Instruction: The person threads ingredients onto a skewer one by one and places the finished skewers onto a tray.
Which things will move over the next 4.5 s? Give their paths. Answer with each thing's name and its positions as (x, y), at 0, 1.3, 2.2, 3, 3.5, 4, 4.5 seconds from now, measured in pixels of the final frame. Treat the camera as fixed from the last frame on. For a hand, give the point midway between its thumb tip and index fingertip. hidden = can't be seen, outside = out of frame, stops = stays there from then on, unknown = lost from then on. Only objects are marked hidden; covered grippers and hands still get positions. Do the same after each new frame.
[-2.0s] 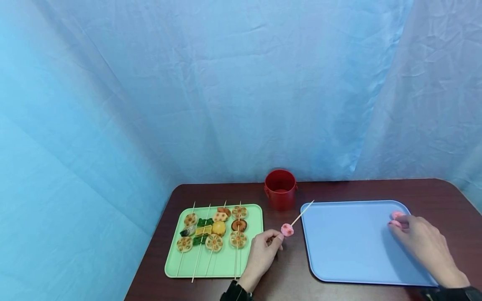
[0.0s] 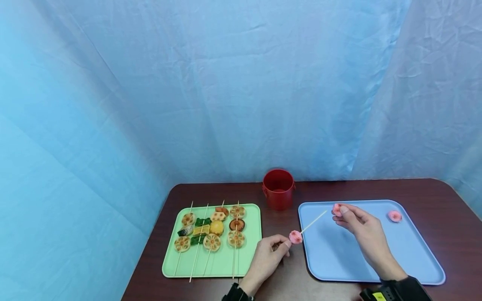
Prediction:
round pink fish cake: (338, 210) (332, 212) (317, 222) (308, 224) (300, 223) stops
right hand: (339, 207) (332, 207) (317, 218) (340, 209) (383, 205) (395, 210) (395, 213)

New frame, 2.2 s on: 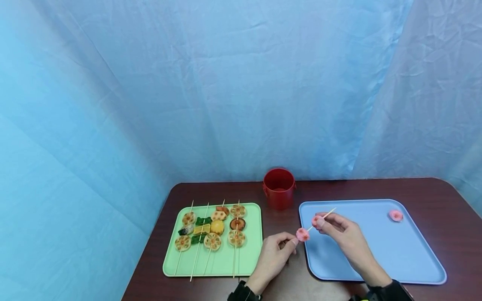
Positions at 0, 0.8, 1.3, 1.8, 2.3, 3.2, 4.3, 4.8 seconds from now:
bamboo skewer with pink fish cake: (303, 235) (296, 234) (290, 234) (288, 234) (289, 234) (289, 235) (291, 236) (293, 237)
round pink fish cake: (318, 222) (308, 223) (301, 223) (299, 223) (299, 223) (300, 224) (303, 225) (304, 226)
round pink fish cake: (396, 215) (396, 215) (395, 215) (394, 215) (394, 215) (394, 216) (355, 214) (342, 211)
left hand: (299, 241) (293, 241) (286, 240) (284, 240) (284, 240) (284, 241) (287, 243) (288, 244)
right hand: (318, 218) (341, 209) (385, 204) (396, 209) (396, 212) (396, 216) (352, 212) (341, 207)

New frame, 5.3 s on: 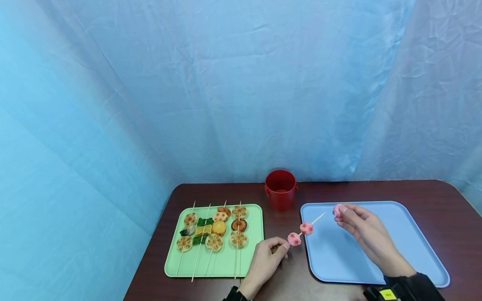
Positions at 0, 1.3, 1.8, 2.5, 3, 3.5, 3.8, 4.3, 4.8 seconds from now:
bamboo skewer with pink fish cake: (295, 239) (298, 240) (298, 240) (299, 242) (300, 242) (298, 244) (292, 242) (263, 233) (254, 230)
round pink fish cake: (307, 228) (310, 230) (310, 229) (310, 232) (310, 234) (305, 235) (299, 232) (266, 220) (256, 219)
round pink fish cake: (339, 210) (328, 213) (322, 218) (320, 222) (318, 223) (312, 224) (306, 221) (268, 208) (257, 208)
left hand: (290, 246) (294, 247) (294, 247) (296, 250) (296, 250) (294, 253) (289, 252) (265, 243) (258, 239)
right hand: (339, 206) (328, 209) (321, 216) (319, 222) (317, 220) (313, 219) (317, 215) (327, 214) (335, 215)

